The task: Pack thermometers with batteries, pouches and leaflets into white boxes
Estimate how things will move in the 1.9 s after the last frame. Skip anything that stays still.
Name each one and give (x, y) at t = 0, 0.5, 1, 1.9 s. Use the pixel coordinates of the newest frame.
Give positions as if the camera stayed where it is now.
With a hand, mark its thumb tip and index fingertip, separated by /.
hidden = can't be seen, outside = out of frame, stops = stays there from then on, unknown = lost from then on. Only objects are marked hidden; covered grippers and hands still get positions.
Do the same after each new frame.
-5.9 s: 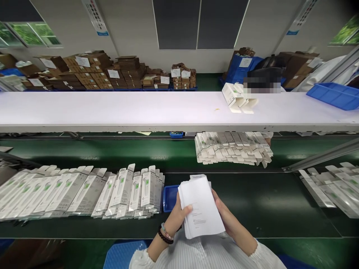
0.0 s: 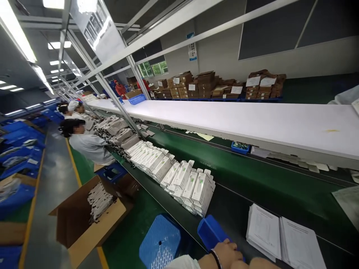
small blue plastic tray: (213, 233) (227, 246) (257, 252) outside
left hand: outside (233, 248)/(240, 246) (251, 250)/(260, 253) outside

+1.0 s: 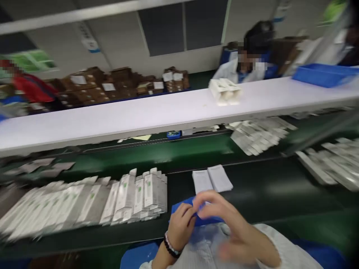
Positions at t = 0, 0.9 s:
small blue plastic tray: (196, 211) (245, 231)
left hand: (193, 214)/(198, 211) (199, 240)/(205, 243)
right hand: outside/(199, 224) (255, 257)/(260, 252)

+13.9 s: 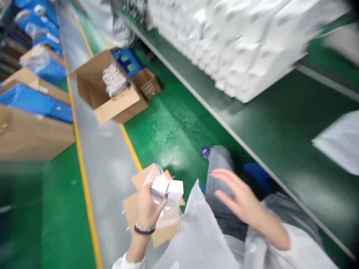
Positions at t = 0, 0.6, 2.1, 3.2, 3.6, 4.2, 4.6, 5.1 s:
small white battery box: (175, 193) outside outside outside stops

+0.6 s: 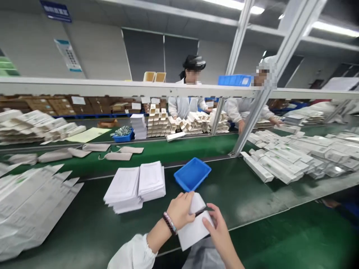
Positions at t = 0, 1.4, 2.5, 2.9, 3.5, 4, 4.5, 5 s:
small white battery box: (197, 203) (190, 185) (194, 170) (195, 171) (193, 171) (194, 170) stops
small white battery box: (195, 230) (193, 205) (192, 208) stops
right hand: (206, 216)/(208, 206) (197, 194)/(195, 180) (195, 165)/(195, 166) (195, 166)/(194, 166) (195, 169)/(194, 167) (195, 168)/(194, 165) (194, 166)/(194, 166) (192, 162)/(194, 160)

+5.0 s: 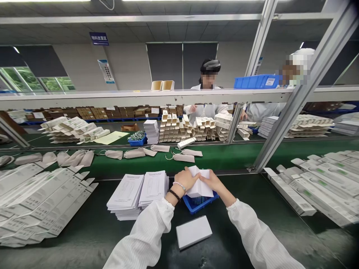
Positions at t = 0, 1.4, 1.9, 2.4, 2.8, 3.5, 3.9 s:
small white battery box: (199, 183) hidden hidden (152, 241) (145, 243) (141, 242) (141, 242)
pair of grey drawstring pouches: (188, 155) (203, 151) (216, 158) (246, 199) stops
right hand: (198, 176)/(202, 173) (191, 157)/(193, 152) (210, 154)/(212, 153) (233, 180)/(237, 180) (193, 252)/(187, 226) (196, 249)/(188, 222) (197, 247)/(190, 224)

